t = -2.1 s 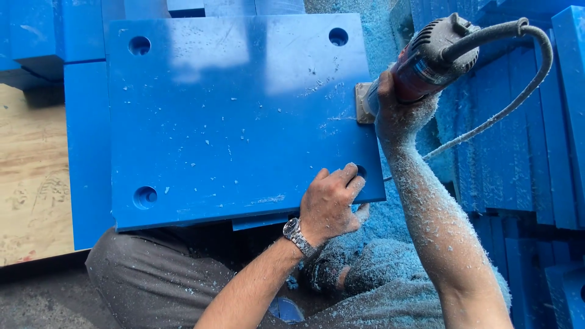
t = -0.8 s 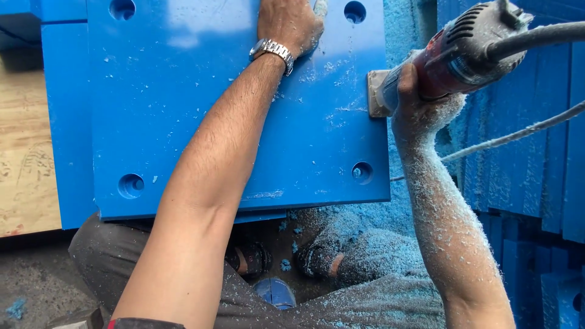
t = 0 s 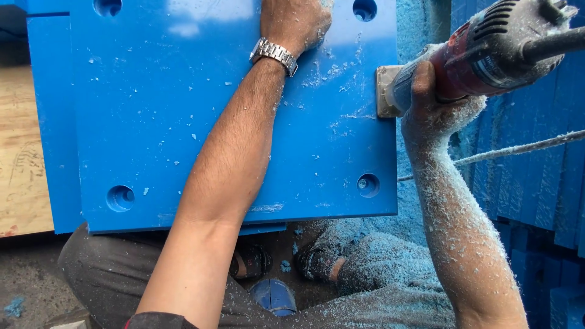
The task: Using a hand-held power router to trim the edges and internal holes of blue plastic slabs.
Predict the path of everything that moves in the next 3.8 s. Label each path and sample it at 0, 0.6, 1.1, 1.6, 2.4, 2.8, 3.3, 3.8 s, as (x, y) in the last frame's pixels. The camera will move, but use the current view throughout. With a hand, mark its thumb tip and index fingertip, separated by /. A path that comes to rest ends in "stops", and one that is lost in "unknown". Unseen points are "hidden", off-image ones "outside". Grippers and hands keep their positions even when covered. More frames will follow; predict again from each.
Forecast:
red and grey power router: (466, 60) (468, 51) (471, 39) (473, 31) (473, 20) (475, 14) (474, 4) outside
left hand: (322, 8)/(311, 11) (319, 10)/(311, 12) (324, 10)/(314, 8) (327, 12)/(319, 1) (328, 13)/(322, 4) (328, 14)/(323, 5) (330, 11)/(324, 2) (334, 12)/outside
right hand: (424, 112)/(454, 93) (425, 74)/(467, 50) (421, 60)/(468, 36) (427, 46)/(473, 25) (426, 37)/(478, 15) (432, 36)/(484, 14) (435, 18)/outside (436, 4)/outside

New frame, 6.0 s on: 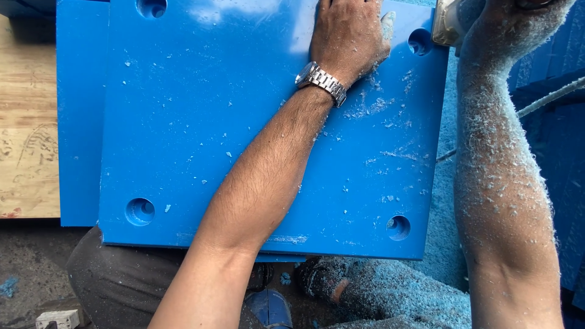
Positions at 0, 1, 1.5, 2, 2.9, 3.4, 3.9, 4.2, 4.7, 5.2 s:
red and grey power router: (466, 14) (518, 11) (491, 10) (464, 9) (513, 277) (541, 46) outside outside (580, 266) (486, 240)
blue plastic slab with four holes: (275, 123) (275, 129) (275, 132) (278, 135) (270, 138) (277, 141) (271, 123) (271, 120) (272, 101) (257, 98)
left hand: (386, 23)/outside (380, 30)/outside (375, 42)/outside (383, 47)/(385, 4) (379, 47)/(383, 7) (392, 48)/(390, 16) (437, 75)/(414, 50) (426, 115)/(414, 94) (337, 233)/(359, 203) (337, 235)/(342, 201)

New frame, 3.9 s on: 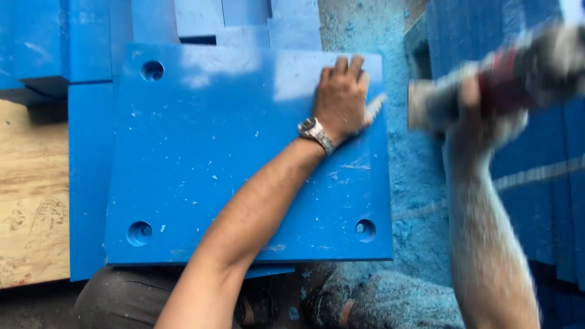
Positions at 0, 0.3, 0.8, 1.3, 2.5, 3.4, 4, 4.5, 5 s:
red and grey power router: (498, 84) (535, 227) (518, 238) (443, 228) (415, 232) (410, 243) (421, 234) stops
blue plastic slab with four holes: (251, 153) (252, 150) (247, 134) (234, 133) (260, 140) (255, 130) (255, 141) stops
left hand: (383, 97)/(361, 79) (383, 129)/(369, 114) (321, 243)/(336, 212) (320, 244)/(320, 213) (357, 278)/(349, 210) (357, 273)/(354, 219) (362, 265)/(358, 211) (341, 247)/(339, 211) (342, 240)/(342, 213)
right hand: (471, 100)/(496, 76) (505, 227)/(538, 204) (490, 233)/(546, 219) (414, 231)/(460, 209) (383, 236)/(430, 216) (376, 243)/(417, 217) (385, 235)/(429, 213) (384, 233)/(429, 213) (383, 235)/(428, 208)

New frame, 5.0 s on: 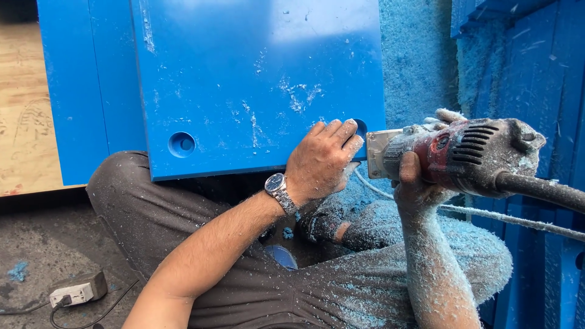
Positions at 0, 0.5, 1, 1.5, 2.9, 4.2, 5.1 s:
red and grey power router: (450, 156) (453, 152) (454, 143) (456, 133) (461, 99) (461, 72) (438, 63)
blue plastic slab with four holes: (262, 55) (262, 55) (262, 57) (263, 57) (264, 58) (265, 53) (254, 37)
left hand: (353, 167)/(356, 138) (355, 169)/(357, 141) (356, 169)/(357, 142) (356, 169)/(357, 144) (357, 168)/(362, 144) (356, 167)/(362, 149) (353, 179)/(355, 153)
right hand: (402, 159)/(456, 132) (402, 155)/(460, 138) (409, 147)/(462, 136) (405, 135)/(459, 121) (416, 107)/(474, 98) (417, 81)/(471, 58) (393, 74)/(446, 51)

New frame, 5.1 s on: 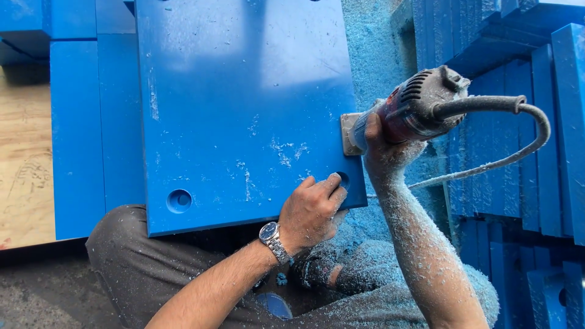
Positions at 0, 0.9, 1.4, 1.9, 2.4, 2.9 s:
red and grey power router: (407, 111) (415, 91) (416, 81) (416, 72) (417, 63) (418, 56)
right hand: (370, 121)/(412, 102) (380, 100)/(410, 84) (381, 91)/(410, 75) (381, 84)/(417, 69) (380, 74)/(415, 59) (384, 73)/(422, 54)

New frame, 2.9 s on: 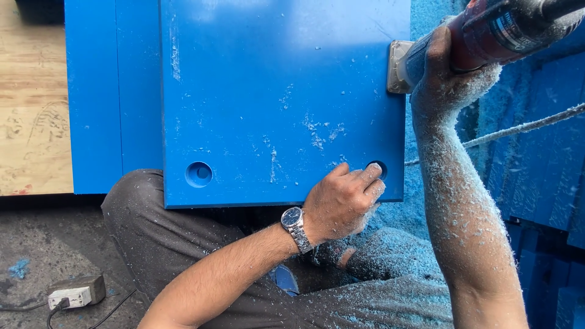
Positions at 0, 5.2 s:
blue plastic slab with four holes: (285, 73) (297, 82)
left hand: (374, 202)/(375, 187) (385, 220)/(389, 213)

